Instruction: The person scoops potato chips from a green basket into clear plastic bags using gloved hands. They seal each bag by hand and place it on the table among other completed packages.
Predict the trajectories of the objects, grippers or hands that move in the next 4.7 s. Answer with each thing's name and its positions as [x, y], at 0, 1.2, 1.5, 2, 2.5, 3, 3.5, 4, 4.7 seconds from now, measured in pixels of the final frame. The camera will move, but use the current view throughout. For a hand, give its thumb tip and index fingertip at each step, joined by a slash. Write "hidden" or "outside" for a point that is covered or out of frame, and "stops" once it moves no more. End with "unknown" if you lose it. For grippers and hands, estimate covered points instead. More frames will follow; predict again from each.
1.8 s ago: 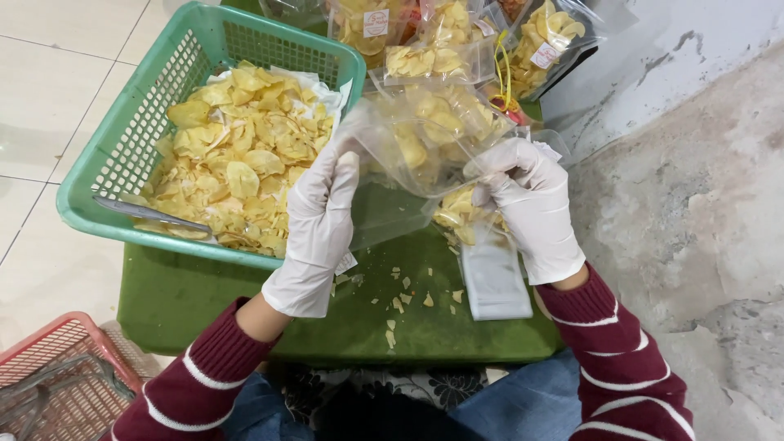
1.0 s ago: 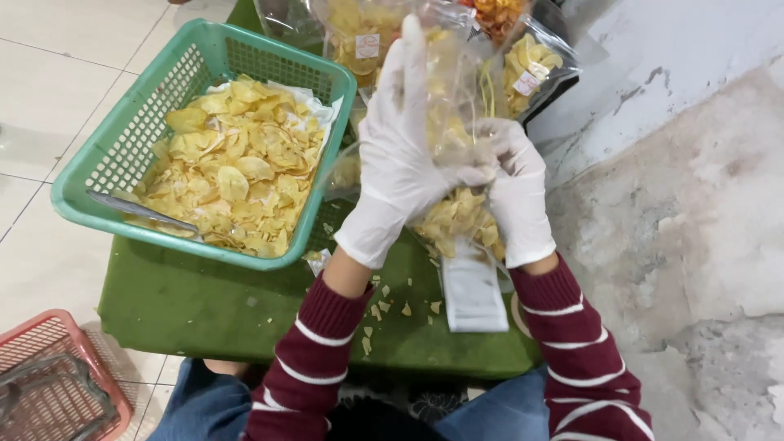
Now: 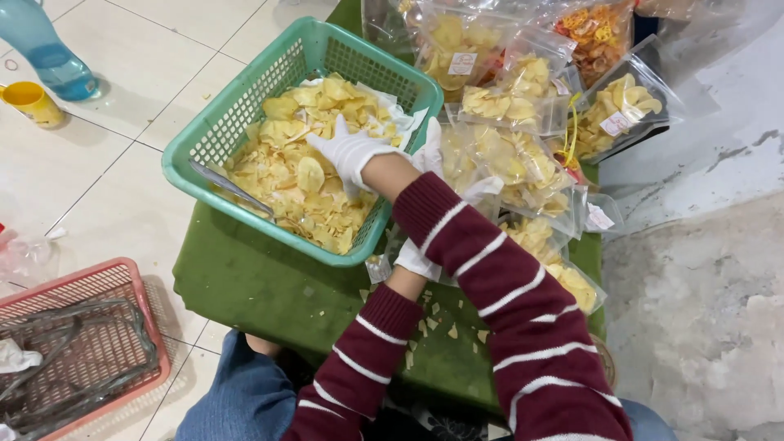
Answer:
clear plastic zip bag: [463, 172] [455, 166] [459, 254] [454, 203] [465, 201] [468, 201] [468, 196] [445, 229] [443, 226]
handful of potato chips: hidden [338, 153] [339, 132] [495, 114] [480, 134] [478, 154] hidden hidden hidden
left hand: [476, 196]/[439, 144] [466, 190]/[429, 156] [470, 192]/[433, 160] [497, 209]/[390, 157] [506, 213]/[403, 157] [504, 206]/[406, 149] [511, 214]/[421, 139] [492, 229]/[408, 164] [488, 226]/[410, 164]
right hand: [356, 197]/[308, 136] [351, 174]/[341, 153] [346, 144]/[327, 126] [504, 123]/[482, 102] [496, 146]/[468, 130] [487, 162]/[474, 140] [486, 131]/[483, 128] [381, 165]/[350, 137] [379, 178]/[366, 158]

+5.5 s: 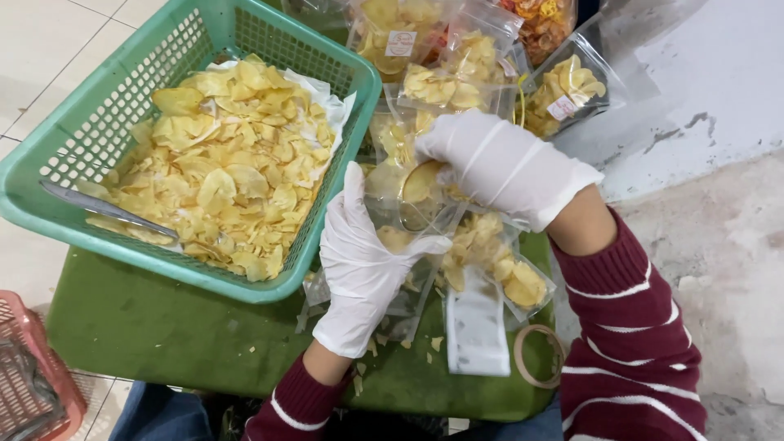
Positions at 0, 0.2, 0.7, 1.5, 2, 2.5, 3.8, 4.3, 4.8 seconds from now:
handful of potato chips: [423, 181] [398, 207] hidden hidden hidden hidden hidden hidden hidden
handful of potato chips: hidden hidden hidden [254, 173] [264, 186] [281, 187] [411, 136] [410, 158] [408, 178]
right hand: [443, 168]/[432, 170] [414, 205]/[389, 196] [338, 125]/[329, 111] [274, 186]/[228, 159] [287, 211]/[250, 189] [293, 195]/[272, 186] [422, 163]/[428, 139] [428, 178]/[436, 150] [413, 205]/[402, 182]

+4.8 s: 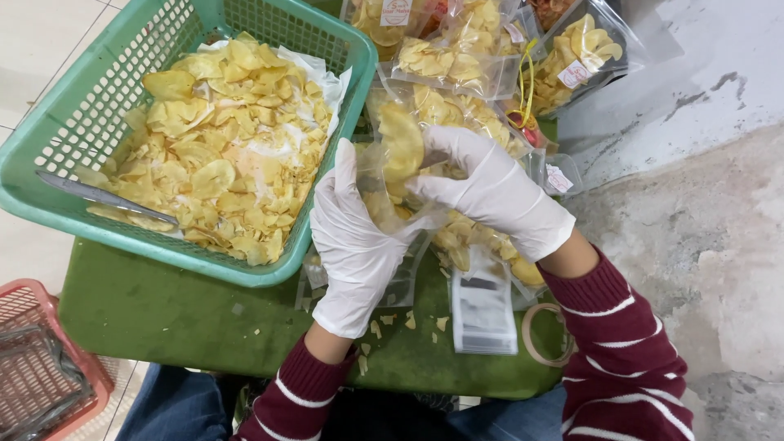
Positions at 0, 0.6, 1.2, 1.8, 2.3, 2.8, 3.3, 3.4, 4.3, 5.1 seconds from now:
clear plastic zip bag: [392, 202] [386, 194] [440, 217] [436, 222] [418, 208] [416, 208] [389, 188] [381, 175] [386, 165] [396, 161]
left hand: [445, 217]/[336, 147] [432, 208]/[313, 164] [428, 212]/[416, 200] [396, 172]/[387, 177] [360, 160]/[341, 144] [376, 157]/[367, 137] [272, 173]/[280, 169] [260, 173]/[277, 168] [258, 182]/[266, 181] [272, 168]/[283, 178]
right hand: [405, 181]/[394, 158] [444, 185]/[450, 140] [459, 222]/[469, 206] [487, 199]/[488, 199] [489, 225]/[483, 221] [488, 218]/[481, 222] [447, 229]/[441, 226] [443, 230]/[437, 226] [446, 221]/[444, 221] [448, 216]/[447, 201]

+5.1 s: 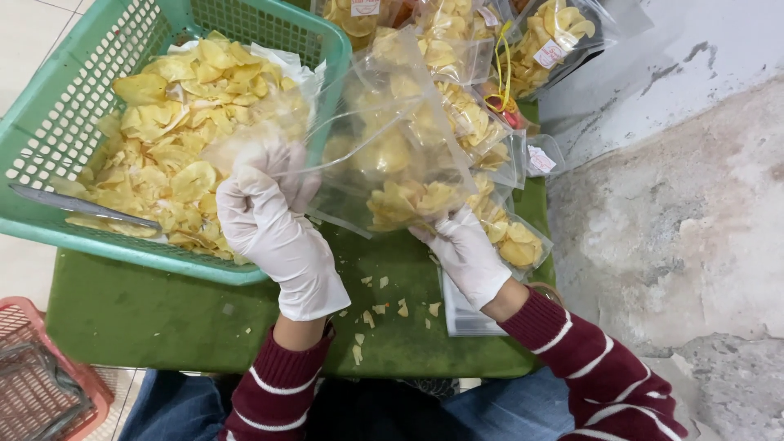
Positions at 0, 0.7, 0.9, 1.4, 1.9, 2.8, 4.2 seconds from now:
clear plastic zip bag: [374, 153] [354, 145] [349, 146] [300, 143] [276, 143] [261, 143] [351, 158]
left hand: [247, 168]/[259, 177] [224, 164]/[241, 164] [220, 168]/[240, 161] [201, 231]/[246, 183] [161, 226]/[192, 221] [127, 231]/[166, 204] [242, 163]/[282, 149]
right hand: [430, 205]/[430, 191] [444, 201]/[429, 190] [447, 195]/[425, 194] [408, 226]/[382, 216] [388, 231]/[386, 231] [342, 247]/[351, 252] [375, 257]/[362, 272]

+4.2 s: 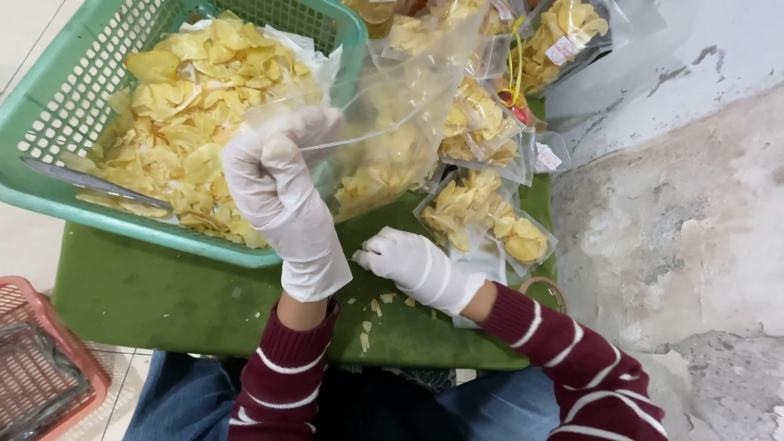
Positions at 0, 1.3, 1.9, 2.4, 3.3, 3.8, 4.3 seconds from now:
clear plastic zip bag: [380, 135] [385, 160] [389, 182] [375, 179] [384, 166] stops
handful of potato chips: hidden hidden [212, 49] [212, 49] [239, 47] [238, 42] outside
left hand: [274, 133]/[310, 123] [334, 117]/[344, 121] [372, 137]/[365, 123] outside [244, 56]/[237, 52] [245, 66]/[247, 28] outside
right hand: [383, 243]/[370, 258] [456, 134]/[461, 125] [438, 171]/[428, 167] [432, 142]/[427, 146] [436, 141]/[438, 145] [444, 135]/[440, 142] [443, 131]/[438, 139]

